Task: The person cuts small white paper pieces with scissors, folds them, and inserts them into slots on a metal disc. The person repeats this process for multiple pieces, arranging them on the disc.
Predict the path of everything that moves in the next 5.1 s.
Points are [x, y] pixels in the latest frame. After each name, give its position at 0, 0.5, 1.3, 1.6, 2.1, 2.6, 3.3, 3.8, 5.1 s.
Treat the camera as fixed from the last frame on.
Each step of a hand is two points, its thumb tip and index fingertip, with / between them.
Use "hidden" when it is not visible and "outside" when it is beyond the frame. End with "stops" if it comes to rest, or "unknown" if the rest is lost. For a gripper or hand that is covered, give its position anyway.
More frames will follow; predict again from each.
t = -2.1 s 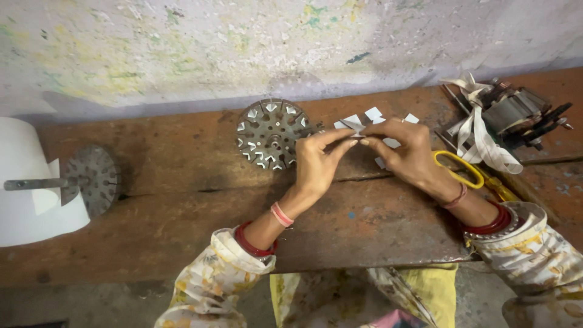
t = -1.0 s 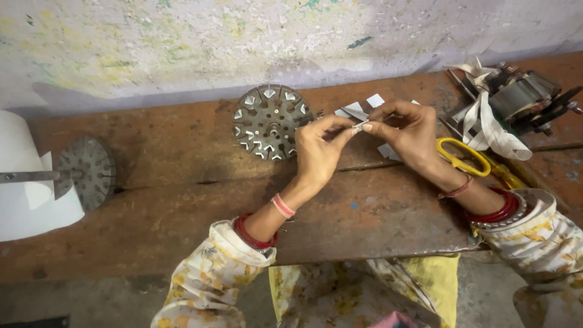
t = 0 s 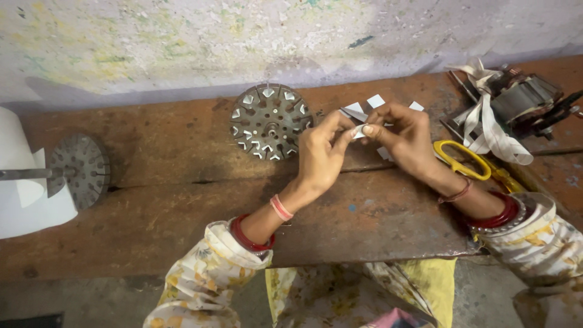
left hand: [353, 130]/[350, 130] [351, 128]/[348, 126] [351, 129]/[350, 129] [355, 132]/[354, 131] [357, 132]/[361, 120] [361, 140]/[361, 131] [360, 137]/[362, 129] [354, 129]/[353, 123] [359, 134]/[361, 128]
right hand: [366, 127]/[366, 124] [361, 137]/[363, 114] [367, 130]/[364, 119] [370, 131]/[369, 128] [377, 120]/[376, 119] [377, 128]/[376, 125] [376, 127]/[374, 124] [366, 135]/[365, 122] [367, 138]/[364, 122]

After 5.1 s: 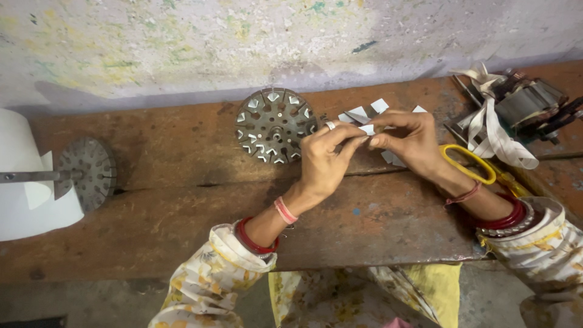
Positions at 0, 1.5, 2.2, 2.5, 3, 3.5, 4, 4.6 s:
slotted metal disc with white paper inserts: [276, 126] [276, 126] [311, 101] [308, 108] [305, 111] [304, 110] [304, 110] [319, 114]
small white paper piece: [367, 129] [372, 121] [370, 122] [369, 123] [369, 124] [369, 123] [369, 120] [371, 115]
left hand: [363, 138]/[365, 132] [225, 73]/[236, 77] [292, 96]/[283, 72] [283, 94]/[278, 79] [279, 93]/[275, 93] [296, 105]/[282, 88] [287, 97]/[281, 85] [299, 101]/[298, 88]
right hand: [371, 142]/[367, 126] [378, 126]/[377, 121] [375, 127]/[375, 123] [374, 128]/[374, 125] [373, 130]/[374, 125] [374, 129]/[374, 125] [374, 127]/[374, 123] [376, 119]/[377, 117]

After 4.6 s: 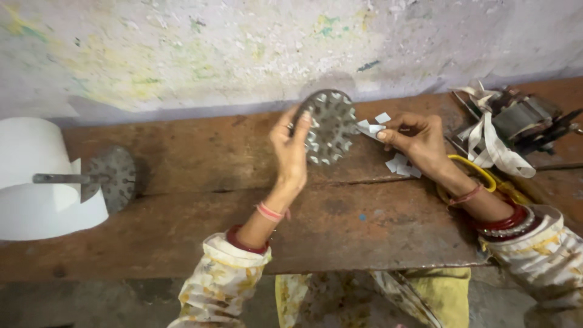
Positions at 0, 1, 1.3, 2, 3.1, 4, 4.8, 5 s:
slotted metal disc with white paper inserts: [326, 127] [344, 132] [343, 132] [342, 132] [339, 137] [336, 139] stops
small white paper piece: [376, 129] [346, 115] [344, 114] [345, 114] [346, 119] [342, 120] [343, 127] [342, 127]
left hand: [308, 116]/[307, 104] [328, 118]/[329, 106] [329, 117]/[330, 108] [329, 119]/[331, 112] [338, 133]/[331, 111] [325, 131]/[313, 104] [337, 138]/[338, 122] [335, 137]/[335, 129]
right hand: [381, 133]/[382, 131] [346, 120]/[353, 114] [344, 114]/[351, 115] [343, 120]/[350, 103] [351, 119]/[352, 107] [349, 123]/[352, 111] [353, 124]/[347, 116] [351, 125]/[345, 118]

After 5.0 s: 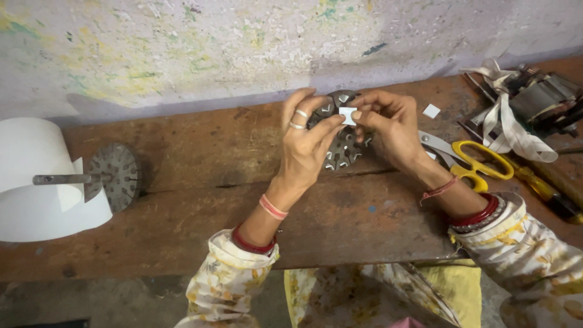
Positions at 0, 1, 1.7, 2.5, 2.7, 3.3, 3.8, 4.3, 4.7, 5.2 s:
right hand: [357, 113]/[351, 106] [349, 123]/[344, 111] [357, 114]/[354, 111] [358, 119]/[356, 113] [357, 119]/[355, 114] [348, 128]/[346, 105] [350, 122]/[347, 115] stops

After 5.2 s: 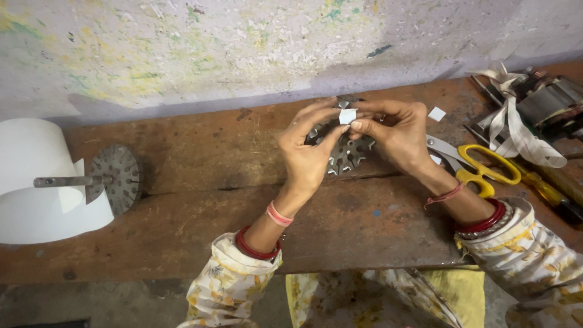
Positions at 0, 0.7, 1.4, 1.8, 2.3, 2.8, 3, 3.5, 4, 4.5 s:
left hand: [345, 128]/[339, 111] [343, 127]/[342, 112] [339, 128]/[345, 127] [337, 123]/[340, 114] [339, 128]/[340, 120] [345, 132]/[346, 107] [349, 129]/[348, 116] [344, 129]/[345, 121] [342, 127]/[327, 126] [338, 127]/[317, 91]
right hand: [356, 121]/[354, 105] [360, 120]/[357, 106] [365, 121]/[358, 114] [349, 128]/[350, 105] [351, 131]/[350, 111] [360, 118]/[360, 106] [359, 117]/[359, 107] [356, 119]/[354, 113] [355, 122]/[356, 115] [351, 124]/[352, 118]

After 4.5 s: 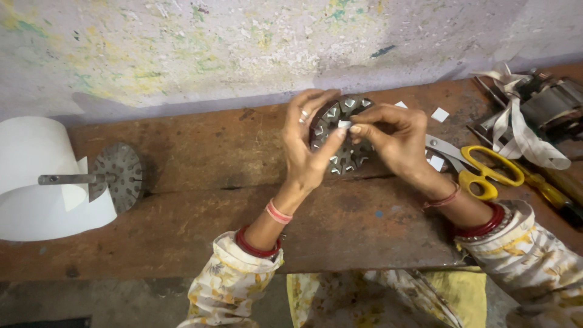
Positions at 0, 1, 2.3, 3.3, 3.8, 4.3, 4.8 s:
small white paper piece: [344, 125] [346, 116] [344, 117] [339, 109] hidden hidden hidden
left hand: [340, 127]/[320, 91] [327, 110]/[336, 92] [328, 114]/[335, 95] [340, 123]/[333, 109] [339, 133]/[317, 106] [348, 130]/[338, 106] [341, 127]/[338, 116]
right hand: [354, 125]/[355, 118] [353, 116]/[355, 112] [354, 120]/[353, 114] [362, 113]/[361, 106] [378, 100]/[376, 95] [390, 98]/[378, 94] [394, 95]/[380, 87]

